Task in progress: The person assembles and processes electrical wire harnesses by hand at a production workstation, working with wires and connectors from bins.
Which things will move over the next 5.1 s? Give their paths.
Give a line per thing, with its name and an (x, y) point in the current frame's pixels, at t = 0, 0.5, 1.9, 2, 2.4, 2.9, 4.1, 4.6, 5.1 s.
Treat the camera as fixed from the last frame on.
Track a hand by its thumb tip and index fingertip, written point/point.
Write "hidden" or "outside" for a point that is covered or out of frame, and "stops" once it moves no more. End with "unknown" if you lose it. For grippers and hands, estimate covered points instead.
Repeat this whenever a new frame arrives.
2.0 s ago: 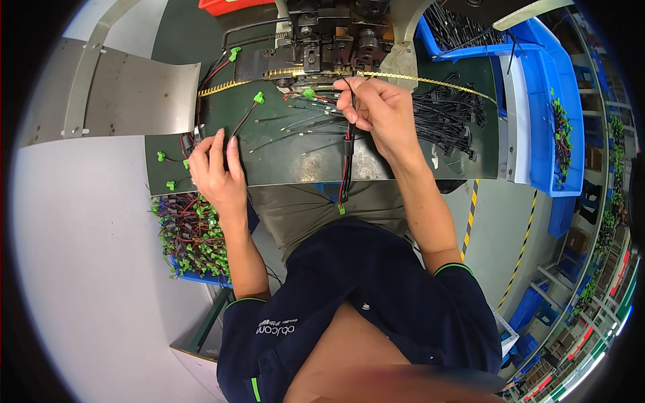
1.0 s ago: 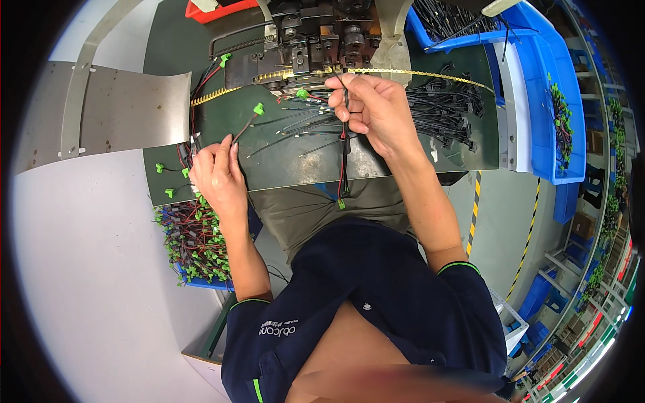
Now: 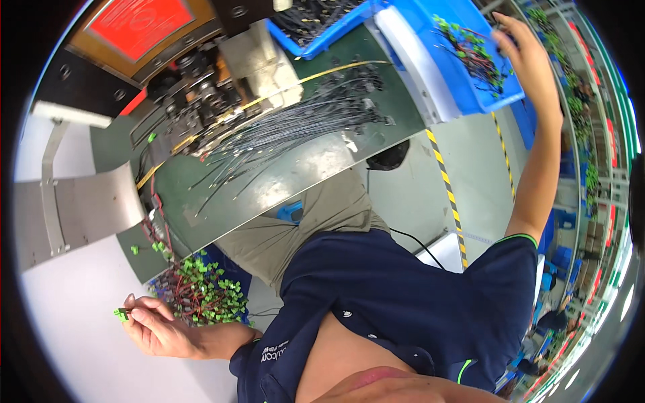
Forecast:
red-black harness with green connectors: (136, 315) (226, 281) (255, 208) (262, 208) (264, 209) (260, 197) (268, 198) (269, 191) (268, 187)
black wire with black plug: hidden hidden (281, 211) (278, 210) (265, 199) (272, 199) (272, 191) (274, 190) (275, 185)
left hand: (131, 308)/(124, 292) (226, 294)/(214, 288) (233, 206)/(229, 195) (245, 208)/(242, 198) (253, 207)/(247, 199) (263, 212)/(259, 201) (262, 204)/(260, 191) (264, 200)/(263, 185) (259, 201)/(261, 188)
right hand: (498, 28)/(494, 16) (302, 138)/(298, 133) (293, 215)/(290, 212) (287, 214)/(283, 209) (267, 200)/(266, 198) (271, 212)/(271, 215) (272, 201)/(274, 207) (273, 201)/(270, 207) (271, 196)/(274, 207)

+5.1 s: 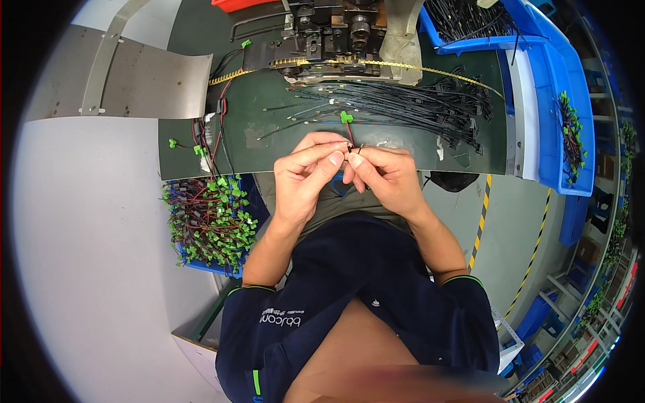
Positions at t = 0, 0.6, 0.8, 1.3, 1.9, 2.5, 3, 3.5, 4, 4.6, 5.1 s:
red-black harness with green connectors: (353, 149) (343, 150) (345, 152) (360, 138) (357, 132) (359, 133) (587, 213) (571, 127) hidden hidden hidden
red-black harness with green connectors: (222, 106) (222, 106) (222, 106) (222, 108) (236, 121) (228, 162) (261, 174) (268, 188) (287, 194) (291, 171) (303, 185)
black wire with black plug: (360, 150) (351, 150) (355, 144) (365, 174) (363, 170) (363, 173) (564, 232) hidden hidden hidden hidden
black wire with black plug: hidden hidden hidden hidden hidden hidden hidden hidden hidden (490, 99) (519, 112)
left hand: (336, 157)/(345, 146) (334, 156)/(338, 142) (309, 138)/(314, 127) (246, 111)/(228, 97) (244, 115)/(232, 105) (232, 154)/(232, 153) (263, 174)/(255, 149) (252, 173)/(248, 163) (269, 193)/(261, 187) (260, 173)/(259, 162) (265, 162)/(264, 160)
right hand: (351, 159)/(347, 170) (342, 158)/(340, 170) (347, 148)/(343, 163) (361, 81)/(346, 90) (359, 71)/(343, 77) (357, 69)/(343, 77) (610, 192)/(596, 191) (566, 120)/(563, 107) (385, 113)/(386, 107) (495, 78)/(497, 60) (578, 96)/(583, 85)

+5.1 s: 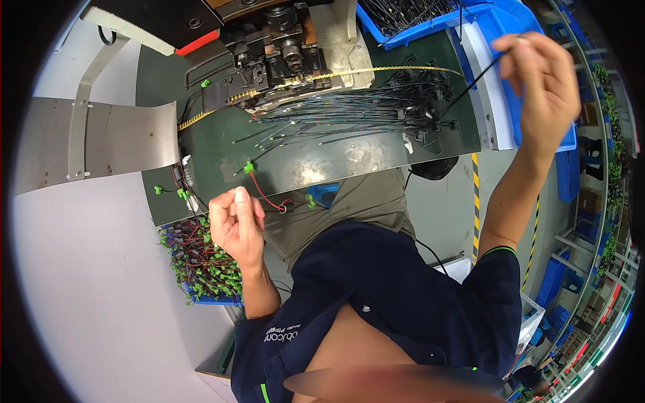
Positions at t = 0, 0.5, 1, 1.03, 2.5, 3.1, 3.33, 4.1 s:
red-black harness with green connectors: (280, 208) (287, 198) (299, 191) (298, 189) (306, 189) (292, 199) (304, 200) (312, 194)
black wire with black plug: (470, 87) (421, 184) (308, 191) (307, 191) (313, 192) (343, 150) (314, 188) (312, 175)
left hand: (242, 193)/(240, 192) (278, 201)/(274, 197) (291, 193)/(289, 183) (293, 193)/(292, 185) (303, 192)/(296, 192) (290, 210)/(291, 186) (296, 200)/(288, 182) (302, 191)/(301, 180)
right hand: (528, 51)/(530, 38) (408, 147)/(409, 144) (312, 196)/(311, 190) (311, 196)/(309, 190) (317, 200)/(317, 199) (345, 159)/(343, 157) (320, 184)/(318, 180) (312, 177)/(306, 178)

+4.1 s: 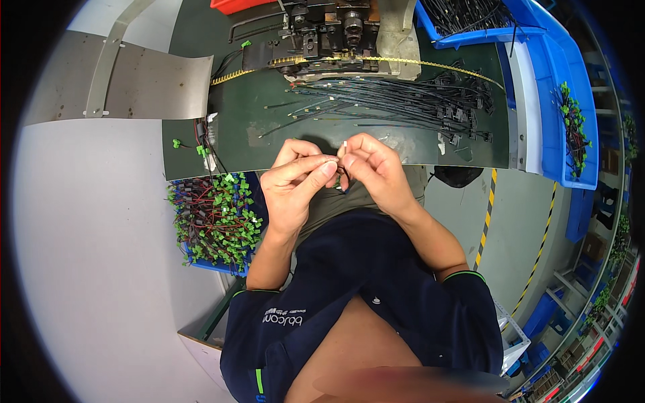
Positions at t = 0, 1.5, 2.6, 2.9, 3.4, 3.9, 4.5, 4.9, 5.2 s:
red-black harness with green connectors: (340, 173) (339, 157) (365, 133) (359, 128) (358, 127) (357, 127) (518, 215) hidden hidden
red-black harness with green connectors: hidden hidden (205, 123) (230, 118) (238, 119) (228, 118) (219, 132) (202, 153) (176, 198)
black wire with black plug: (344, 154) (349, 153) (375, 170) (365, 173) (365, 171) (365, 174) (503, 227) hidden hidden
left hand: (331, 168)/(332, 157) (332, 160)/(335, 146) (209, 114)/(195, 104) (234, 119)/(224, 105) (240, 125)/(231, 114) (233, 128)/(228, 118) (213, 135)/(215, 121) (194, 154)/(194, 141) (161, 181)/(158, 173)
right hand: (343, 156)/(336, 156) (343, 162)/(344, 174) (358, 87)/(344, 99) (355, 65)/(340, 75) (355, 65)/(340, 72) (355, 64)/(341, 72) (561, 189)/(541, 195) (611, 127)/(612, 122) (420, 136)/(415, 125)

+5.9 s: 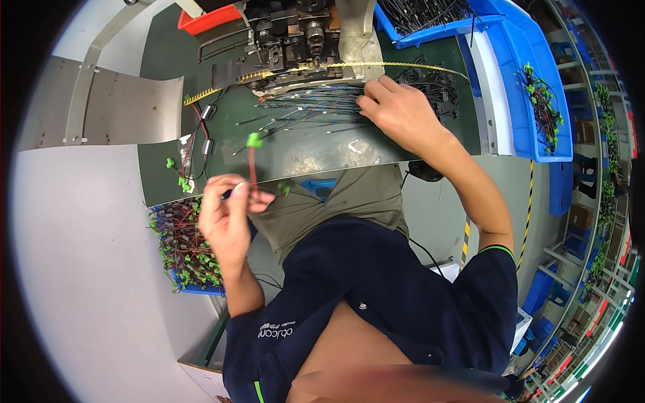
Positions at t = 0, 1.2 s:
red-black harness with green connectors: (253, 195) (293, 172)
left hand: (239, 188)/(239, 184) (270, 170)/(267, 156)
right hand: (370, 109)/(372, 100) (357, 177)/(352, 181)

